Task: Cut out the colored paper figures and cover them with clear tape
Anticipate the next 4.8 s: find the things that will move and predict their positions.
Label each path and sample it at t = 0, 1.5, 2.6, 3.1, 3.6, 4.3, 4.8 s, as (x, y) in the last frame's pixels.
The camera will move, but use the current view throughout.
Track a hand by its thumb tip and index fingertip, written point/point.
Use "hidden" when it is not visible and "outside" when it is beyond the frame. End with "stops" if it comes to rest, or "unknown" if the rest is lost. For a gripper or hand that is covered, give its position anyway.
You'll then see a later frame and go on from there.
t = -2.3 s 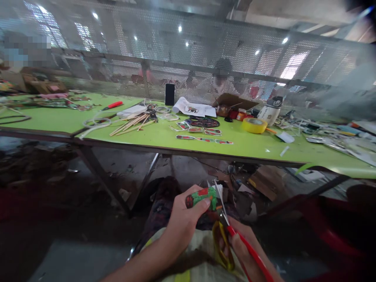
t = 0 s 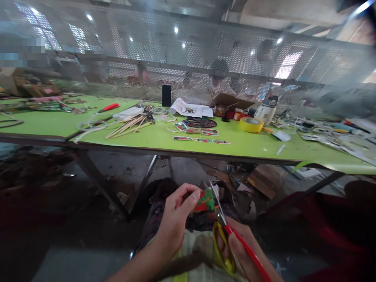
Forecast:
red and yellow scissors: (225, 223) (228, 224) (227, 224) (224, 220) (229, 230) (230, 230) (227, 226)
small green and red paper figure: (204, 201) (216, 208) (219, 206) (199, 200) (199, 200) (200, 201) (201, 203)
left hand: (203, 194)/(203, 197) (212, 201)/(206, 208) (213, 201)/(209, 208) (200, 192)/(195, 193) (201, 189)/(195, 194) (204, 192)/(197, 195) (206, 194)/(199, 198)
right hand: (230, 234)/(210, 226) (220, 228)/(214, 218) (219, 231)/(214, 223) (232, 234)/(210, 218) (230, 235)/(211, 233) (235, 239)/(213, 233) (238, 243)/(210, 225)

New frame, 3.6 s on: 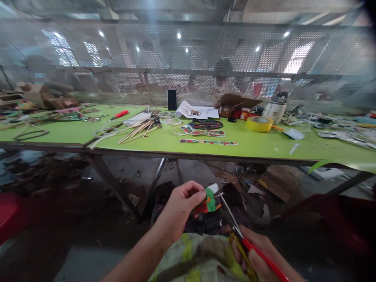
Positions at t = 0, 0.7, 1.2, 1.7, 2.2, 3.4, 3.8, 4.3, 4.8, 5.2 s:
small green and red paper figure: (207, 202) (208, 203) (209, 205) (212, 211) stops
left hand: (209, 191)/(203, 196) (212, 194)/(206, 198) (215, 196)/(207, 200) (217, 201)/(209, 204) stops
right hand: (241, 239)/(222, 237) (246, 243)/(223, 237) (250, 248)/(220, 228) (249, 251)/(221, 240) (245, 248)/(221, 234) (244, 246)/(218, 229) (241, 241)/(216, 226) (243, 245)/(216, 227) (243, 245)/(218, 228) (242, 243)/(217, 223)

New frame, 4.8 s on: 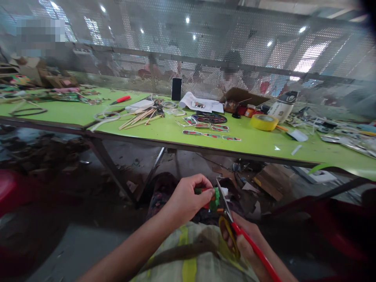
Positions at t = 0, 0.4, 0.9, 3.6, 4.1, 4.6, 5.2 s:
red and yellow scissors: (231, 222) (231, 222) (230, 221) hidden hidden (237, 225) (243, 192)
small green and red paper figure: (213, 199) (213, 200) (212, 199) (231, 207) (231, 205) (227, 203) (211, 205)
left hand: (216, 191)/(211, 195) (216, 192)/(212, 195) (215, 192)/(211, 195) (226, 201)/(221, 208) (225, 199)/(220, 207) (222, 196)/(218, 203) (214, 199)/(210, 193)

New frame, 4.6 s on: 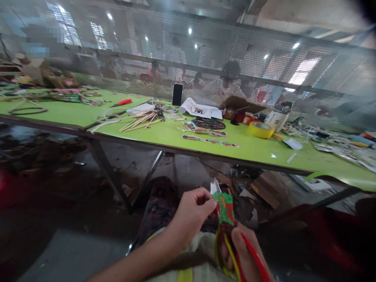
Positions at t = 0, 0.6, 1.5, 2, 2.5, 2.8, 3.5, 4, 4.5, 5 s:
red and yellow scissors: (234, 232) (241, 198) (246, 194) (225, 222) (222, 219) stops
small green and red paper figure: (224, 208) (209, 210) (202, 199) (198, 192) stops
left hand: (220, 201)/(216, 209) (212, 204)/(208, 199) (212, 195)/(214, 197) (208, 189)/(207, 192) (210, 192)/(207, 194) (210, 193)/(208, 196) (210, 193)/(208, 195) (210, 193)/(208, 196) (208, 193)/(206, 199) (208, 194)/(205, 199)
right hand: (223, 230)/(219, 221) (230, 203)/(226, 185) (229, 196)/(232, 182) (225, 239)/(212, 208) (226, 233)/(208, 212) (224, 232)/(208, 218) (222, 233)/(207, 211) (223, 232)/(207, 212) (222, 232)/(207, 219) (221, 230)/(207, 215)

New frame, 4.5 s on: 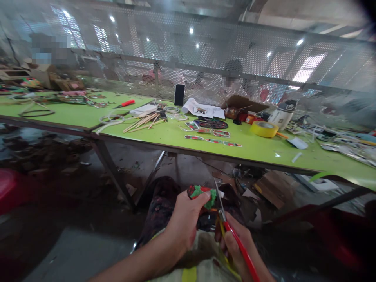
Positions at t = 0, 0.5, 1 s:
right hand: (227, 232)/(210, 219) (226, 230)/(210, 214) (219, 216)/(221, 229)

